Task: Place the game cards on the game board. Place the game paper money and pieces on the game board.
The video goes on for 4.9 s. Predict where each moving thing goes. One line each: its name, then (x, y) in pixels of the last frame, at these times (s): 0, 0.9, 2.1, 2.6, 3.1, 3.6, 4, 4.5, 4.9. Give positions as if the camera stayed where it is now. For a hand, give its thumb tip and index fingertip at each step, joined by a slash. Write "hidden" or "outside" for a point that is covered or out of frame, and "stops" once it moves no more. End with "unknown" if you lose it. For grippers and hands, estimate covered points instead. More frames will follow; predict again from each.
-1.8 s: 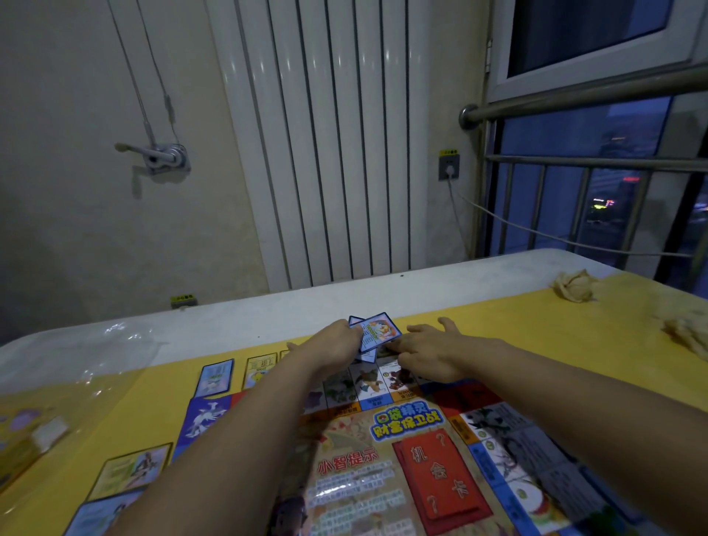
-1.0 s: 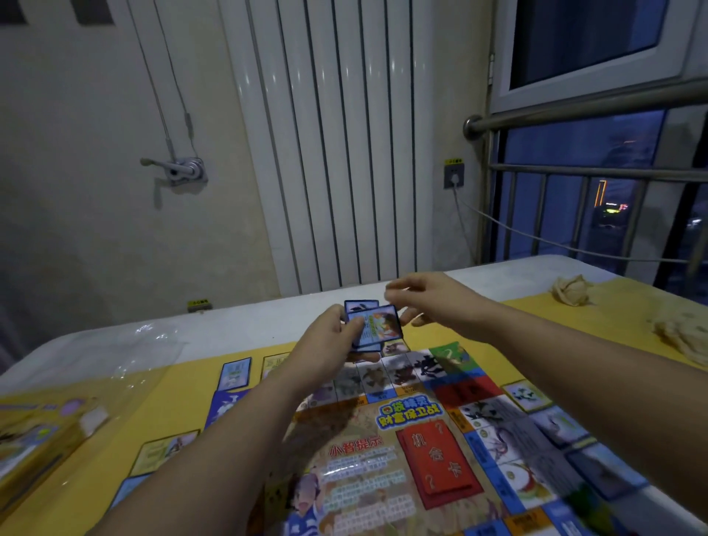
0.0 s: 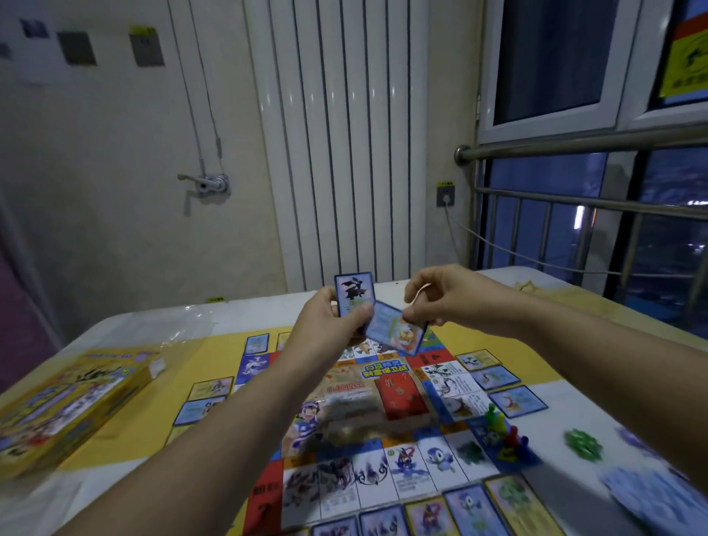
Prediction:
blue game card with orange creature: (395, 328) (419, 319) hidden hidden (416, 317) stops
blue game card with black creature: (355, 296) (350, 304) (397, 318) stops
left hand: (368, 303)/(360, 294) (346, 311)/(342, 305) (383, 333)/(385, 322) (381, 332)/(384, 323) (399, 330)/(402, 320) (404, 329)/(404, 323) (398, 313)/(402, 301) (457, 397)/(467, 370) (644, 529)/(652, 497)
right hand: (403, 312)/(406, 305) (424, 312)/(424, 308) (399, 315)/(393, 317) (395, 321)/(399, 318) (423, 319)/(422, 324) (419, 328)/(422, 332) (417, 303)/(414, 299) (493, 409)/(470, 398) (687, 485)/(652, 459)

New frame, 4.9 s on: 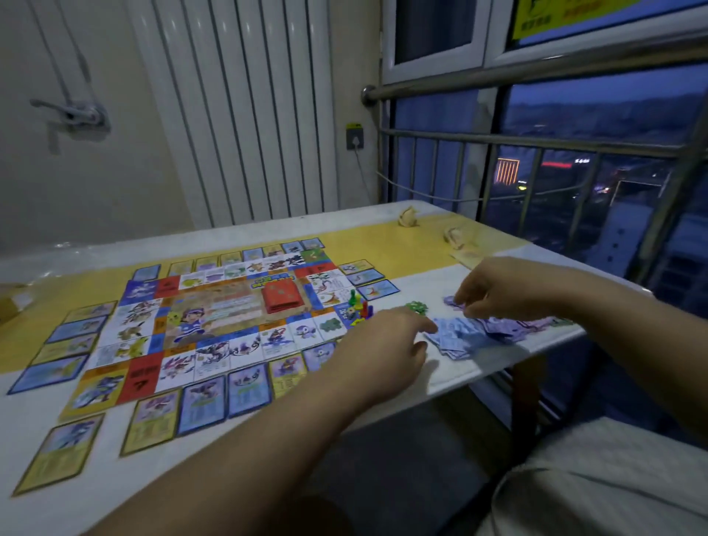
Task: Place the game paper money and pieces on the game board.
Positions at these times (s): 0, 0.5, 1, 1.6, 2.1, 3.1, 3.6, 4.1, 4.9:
stack of blue paper money: (455, 335) (461, 337) (463, 340) (466, 344) (466, 344) (465, 356) hidden hidden (460, 352)
left hand: (424, 335)/(437, 319) (460, 332)/(452, 303) (460, 335)/(471, 312) (457, 339)/(464, 318) (455, 341)/(467, 323) (481, 336)/(481, 338) (489, 323)/(487, 326) (493, 325)/(498, 323) (483, 331)/(473, 336)
right hand: (459, 308)/(447, 300) (505, 337)/(476, 336) (522, 330)/(486, 334) (526, 368)/(513, 369) (528, 383)/(514, 378) (517, 336)/(505, 335) (510, 333)/(500, 326) (509, 331)/(499, 320) (506, 335)/(509, 318)

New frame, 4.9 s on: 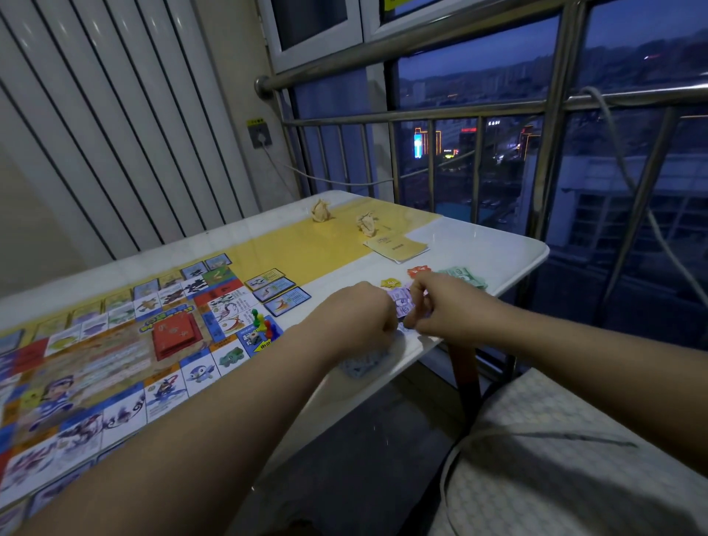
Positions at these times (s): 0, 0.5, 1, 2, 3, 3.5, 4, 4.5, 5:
stack of blue paper money: (371, 354) (367, 346) (369, 344) (355, 343) (355, 345) (357, 344) (344, 341) (349, 343) (349, 345)
left hand: (389, 326)/(382, 333) (373, 338)/(378, 308) (364, 362)/(374, 336) (361, 367)/(347, 285) (344, 355)/(346, 329) (339, 353)/(327, 348) (323, 335)/(335, 332) (330, 347)/(321, 285) (336, 354)/(333, 304)
right hand: (412, 325)/(411, 307) (401, 326)/(397, 316) (387, 322)/(380, 321) (348, 352)/(350, 340) (369, 325)/(360, 323) (369, 342)/(370, 337) (353, 337)/(338, 329) (349, 344)/(325, 292) (353, 348)/(326, 309)

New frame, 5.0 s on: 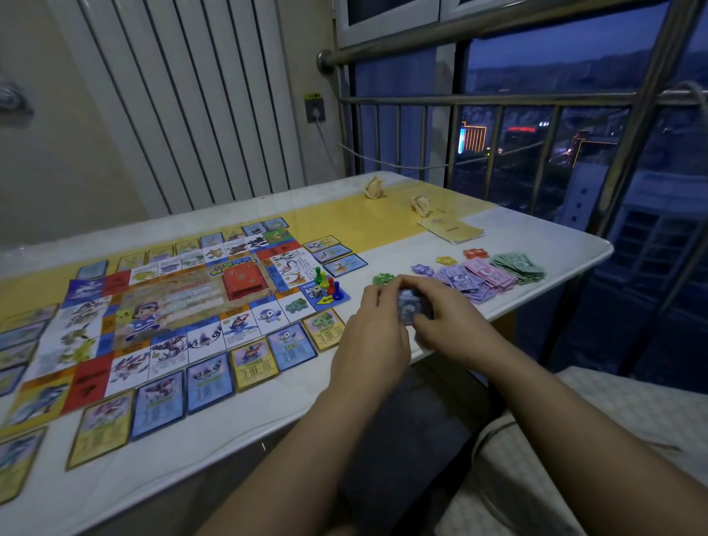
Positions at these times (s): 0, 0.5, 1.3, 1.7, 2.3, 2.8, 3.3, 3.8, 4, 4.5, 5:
stack of blue paper money: (410, 306) (395, 305) (184, 420) (164, 398) (133, 407) outside (33, 405) (161, 308) (209, 267) (261, 226) (239, 228)
blue paper banknote: hidden hidden hidden hidden (159, 384) (225, 426) (226, 420) stops
blue paper banknote: hidden hidden hidden hidden hidden hidden hidden hidden (185, 251) (364, 220) (352, 217)
left hand: (398, 312)/(400, 267) (381, 299)/(379, 261) (185, 404)/(226, 368) (188, 391)/(215, 360) (152, 386)/(167, 358) outside (71, 379)/(68, 347) (206, 299)/(201, 277) (240, 265)/(238, 247) (268, 221)/(279, 206) (252, 216)/(257, 220)
right hand: (414, 309)/(392, 271) (403, 312)/(386, 274) (169, 443)/(147, 394) (160, 423)/(133, 374) (157, 376)/(165, 392) (217, 416)/(231, 409) (210, 396)/(231, 380) (183, 296)/(203, 292) (224, 260)/(234, 254) (374, 218)/(369, 223) (269, 178)/(275, 196)

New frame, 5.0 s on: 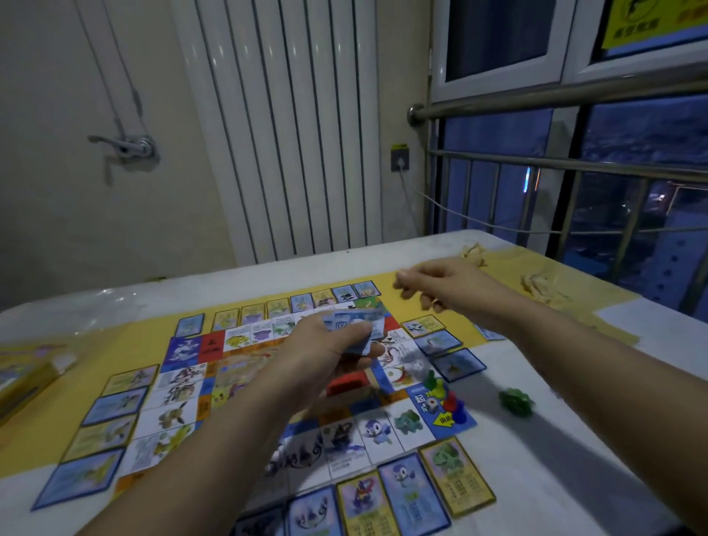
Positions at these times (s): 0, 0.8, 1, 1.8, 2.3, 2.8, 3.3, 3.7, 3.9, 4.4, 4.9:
stack of blue paper money: (355, 329) (99, 323) (95, 319) outside outside outside outside (7, 449) (230, 443) (647, 453) (621, 489)
blue paper banknote: hidden (281, 278) (289, 283) (291, 290) stops
blue paper banknote: hidden hidden hidden hidden hidden outside (2, 461) (2, 461) (2, 461) hidden hidden
left hand: (372, 319)/(374, 320) (148, 313)/(158, 295) (144, 309)/(150, 296) (37, 340)/(22, 337) outside outside outside (60, 321)/(158, 345) (237, 314)/(317, 354) (563, 407)/(573, 418) (557, 439)/(543, 440)
right hand: (393, 274)/(393, 290) (292, 271)/(291, 266) (300, 276)/(302, 274) (22, 355)/(31, 351) outside (36, 392)/(37, 393) (14, 381)/(14, 374) (115, 373)/(80, 366) (273, 372)/(247, 358) (616, 405)/(591, 389) (650, 403)/(631, 396)

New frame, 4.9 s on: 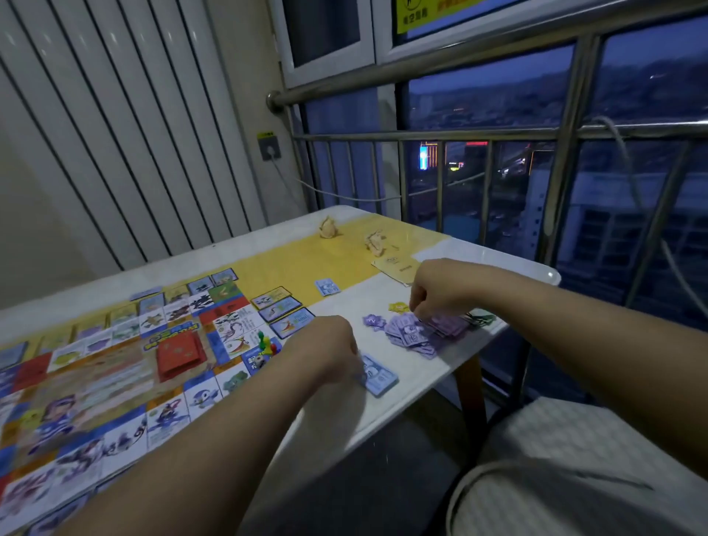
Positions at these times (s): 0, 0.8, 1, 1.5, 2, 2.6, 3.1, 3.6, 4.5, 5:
stack of purple paper money: (410, 333) (427, 338) (428, 340) (431, 340) (431, 339) (431, 338) (427, 331) (396, 323) (219, 337) (242, 493)
left hand: (357, 357)/(351, 361) (424, 346)/(428, 333) (424, 345)/(430, 332) (425, 335)/(418, 325) (423, 331)/(426, 323) (429, 335)/(432, 330) (429, 330)/(424, 322) (393, 331)/(408, 329) (240, 338)/(243, 329) (221, 470)/(229, 390)
right hand: (415, 310)/(411, 310) (450, 342)/(437, 333) (449, 337)/(438, 336) (447, 330)/(435, 331) (449, 332)/(437, 333) (446, 330)/(435, 331) (447, 329)/(436, 331) (450, 328)/(434, 328) (221, 334)/(230, 317) (272, 458)/(222, 443)

